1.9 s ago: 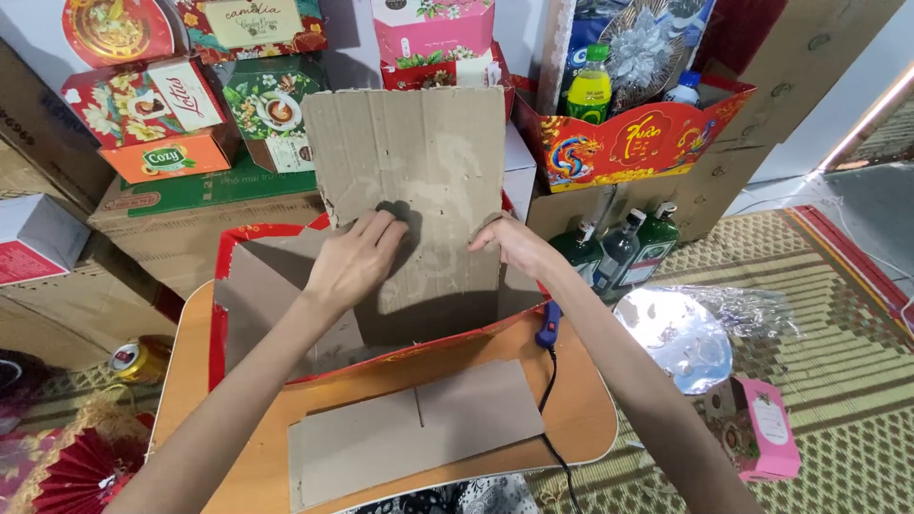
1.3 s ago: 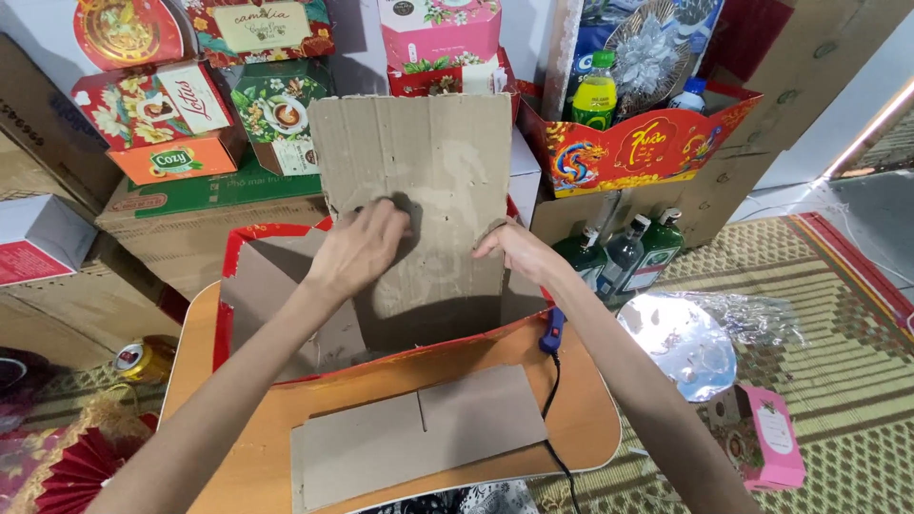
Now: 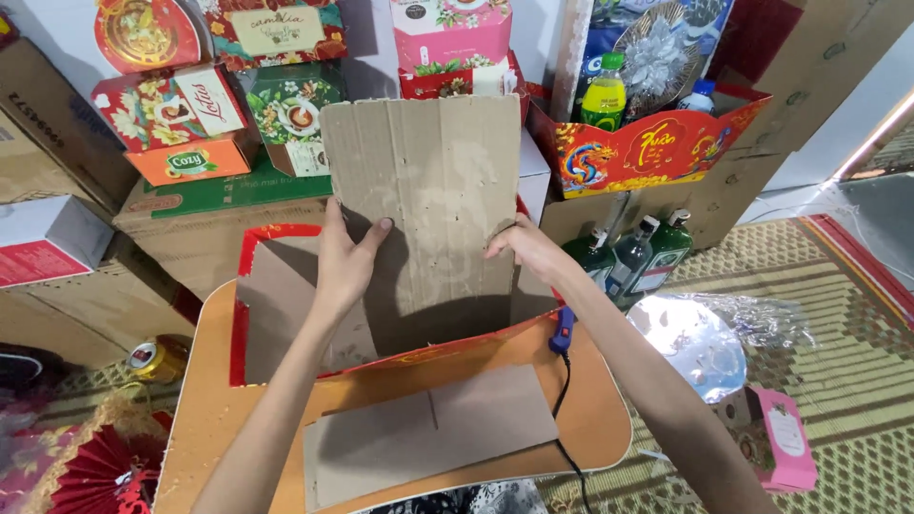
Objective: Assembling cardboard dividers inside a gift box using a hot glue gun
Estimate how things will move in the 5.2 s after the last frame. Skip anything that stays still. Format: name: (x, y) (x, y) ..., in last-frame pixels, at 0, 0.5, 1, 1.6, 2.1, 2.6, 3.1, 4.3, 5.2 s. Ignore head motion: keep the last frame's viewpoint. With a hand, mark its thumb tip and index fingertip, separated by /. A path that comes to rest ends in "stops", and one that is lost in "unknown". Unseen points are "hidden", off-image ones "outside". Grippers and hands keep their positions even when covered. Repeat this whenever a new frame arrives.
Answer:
large worn brown cardboard panel: (428, 218) (416, 203) (377, 179) (371, 190) (373, 179) (376, 200) (336, 194) (362, 203) (386, 201)
left hand: (389, 219)/(368, 194) (345, 213)/(351, 191) (324, 239)/(326, 217) (311, 236)/(316, 229) (327, 240)/(323, 225) (314, 243)/(310, 231) (272, 234)/(287, 238) (304, 235)/(311, 231) (301, 221)/(304, 211)
right hand: (488, 255)/(494, 230) (387, 241)/(395, 216) (351, 232)/(365, 233) (390, 217)/(395, 226) (355, 227)/(363, 227) (430, 225)/(431, 206) (437, 236)/(440, 236) (443, 199)/(435, 191) (467, 190)/(486, 181)

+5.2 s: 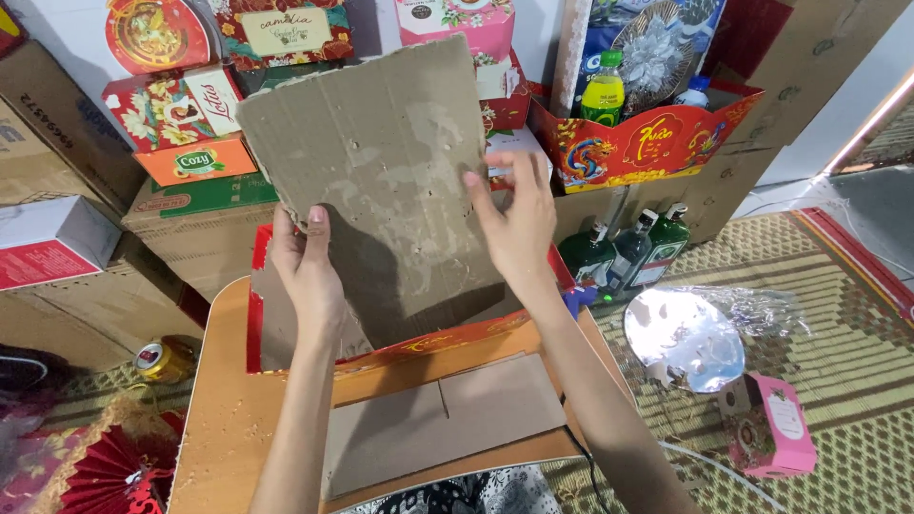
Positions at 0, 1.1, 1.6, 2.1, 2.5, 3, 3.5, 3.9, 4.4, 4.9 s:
large worn brown cardboard panel: (388, 188) (401, 184) (391, 186) (413, 188) (402, 179) (404, 189) (414, 198) (406, 202) stops
left hand: (304, 210)/(307, 201) (334, 207)/(338, 204) (330, 208)/(333, 197) (350, 213)/(353, 203) (339, 203)/(342, 195) (319, 200)/(321, 195) (343, 213)/(303, 174) (465, 192)/(448, 190) (419, 185)/(424, 185) (462, 185)/(465, 186)
right hand: (468, 175)/(486, 167) (407, 160)/(419, 168) (400, 172)/(404, 170) (417, 168)/(423, 171) (437, 188)/(438, 201) (519, 208)/(530, 184) (488, 161)/(475, 156) (488, 169)/(469, 180) stops

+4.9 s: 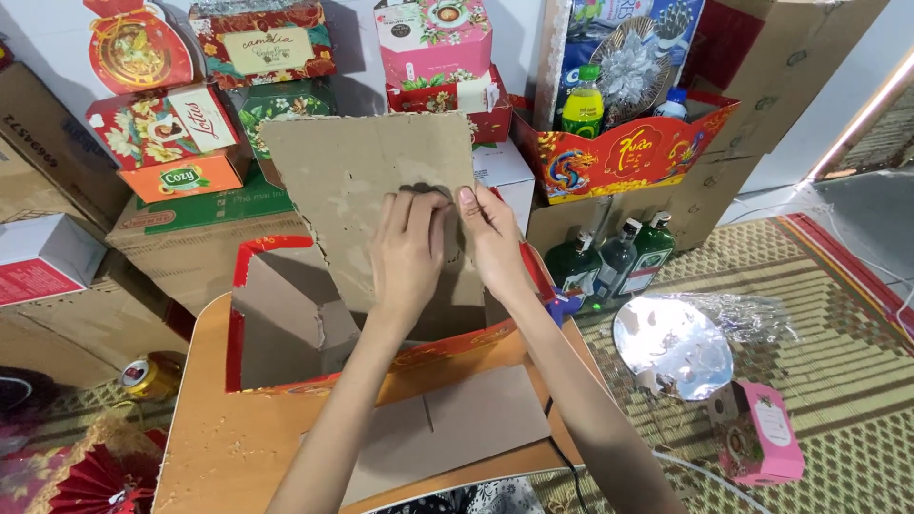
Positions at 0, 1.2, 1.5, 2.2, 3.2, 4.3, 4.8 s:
large worn brown cardboard panel: (388, 221) (412, 223) stops
left hand: (444, 203)/(446, 204) (467, 211)/(464, 210) (454, 223)/(459, 221) (462, 236)/(466, 230) (462, 234)/(466, 229) (478, 224)/(477, 215) (478, 244)/(469, 246)
right hand: (467, 189)/(447, 199) (483, 221)/(465, 198) (484, 218)/(468, 215) (482, 217)/(469, 211) (484, 212)/(469, 211) (501, 194)/(482, 207) (501, 191)/(497, 206)

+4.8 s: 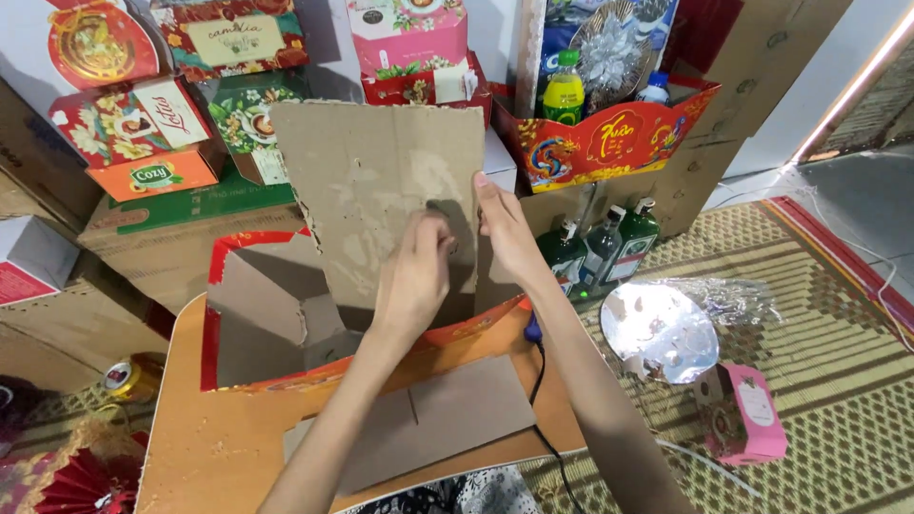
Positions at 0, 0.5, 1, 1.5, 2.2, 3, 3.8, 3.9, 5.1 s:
large worn brown cardboard panel: (391, 211) (377, 224) (376, 228) (379, 228) (375, 221) (378, 227) (415, 207) (418, 204) (426, 170)
left hand: (453, 231)/(444, 234) (350, 193)/(327, 187) (326, 177)/(320, 183) (339, 215)/(321, 218) (337, 187)/(338, 197) (340, 173)/(327, 187) (324, 243)/(335, 246) (338, 244)/(340, 248) (313, 212)/(306, 200)
right hand: (476, 176)/(475, 193) (460, 187)/(441, 195) (455, 190)/(437, 195) (464, 186)/(445, 186) (463, 184)/(446, 199) (465, 192)/(446, 185) (499, 194)/(495, 211) (503, 198)/(496, 207) (516, 187)/(507, 174)

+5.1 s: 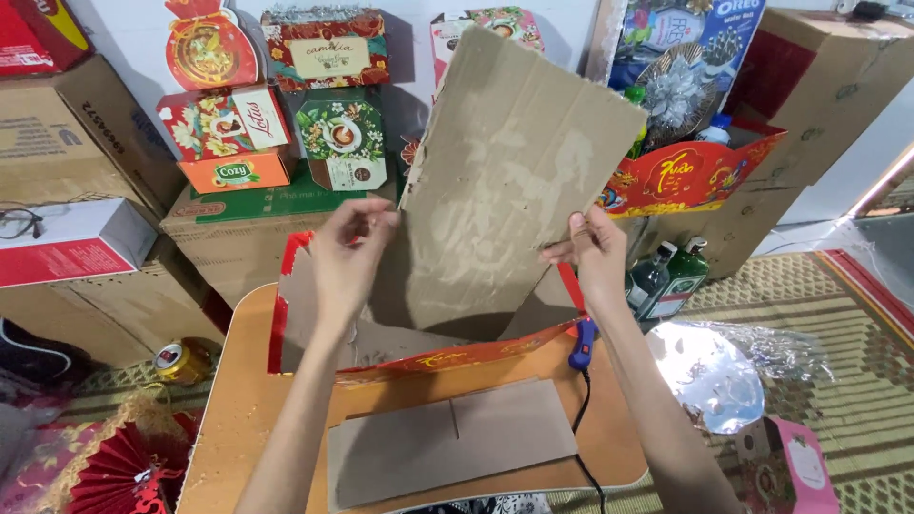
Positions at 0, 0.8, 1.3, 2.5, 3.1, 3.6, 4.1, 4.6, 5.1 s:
large worn brown cardboard panel: (493, 193) (489, 203) (476, 217) (454, 230) (462, 238) (465, 229) (462, 240) (466, 234) (450, 247)
open red gift box: (426, 314) (421, 310) (415, 315) (403, 312) (398, 316) (407, 314) stops
left hand: (394, 219)/(389, 208) (416, 239)/(393, 216) (383, 234)/(382, 248) (347, 199)/(353, 199) (280, 195)/(301, 193) (368, 202)/(376, 193) (349, 219)/(361, 226) (364, 210)/(369, 191) (335, 191)/(336, 209)
right hand: (579, 218)/(570, 205) (574, 214)/(558, 218) (558, 217)/(546, 224) (514, 273)/(499, 294) (535, 293)/(512, 297) (555, 260)/(535, 265) (531, 236)/(526, 235) (530, 229)/(527, 239) (513, 235)/(512, 242)

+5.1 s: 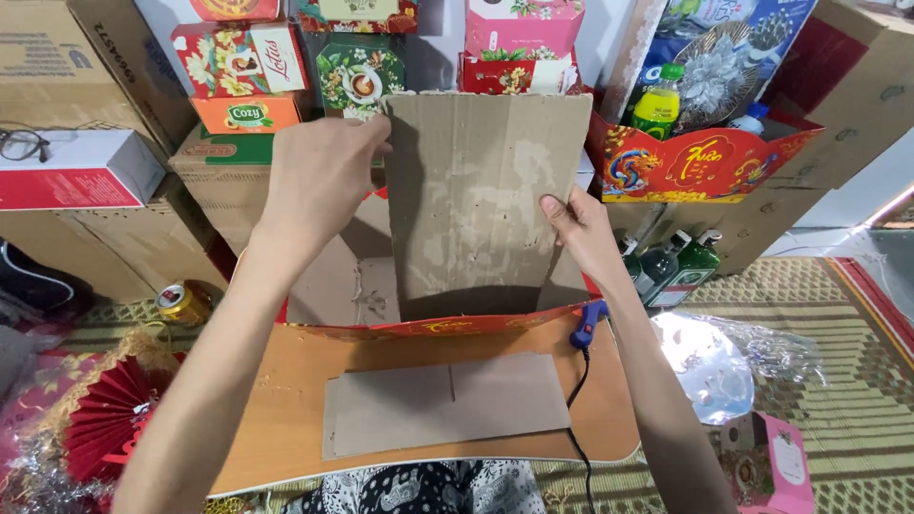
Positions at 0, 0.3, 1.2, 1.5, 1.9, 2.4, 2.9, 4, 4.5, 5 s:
left hand: (369, 132)/(369, 152) (391, 146)/(368, 142) (244, 82)/(287, 83) (360, 151)/(383, 141) (378, 137)/(385, 141) (368, 130)/(369, 137) (397, 93)/(397, 70) (398, 91)/(385, 92) (406, 132)/(407, 148) (418, 161)/(421, 177)
right hand: (545, 198)/(542, 206) (550, 198)/(544, 192) (554, 202)/(548, 196) (555, 200)/(549, 194) (556, 202)/(549, 193) (552, 206)/(548, 201) (554, 206)/(550, 208) (555, 209)/(601, 164) (407, 88)/(405, 86) (394, 105)/(400, 105)

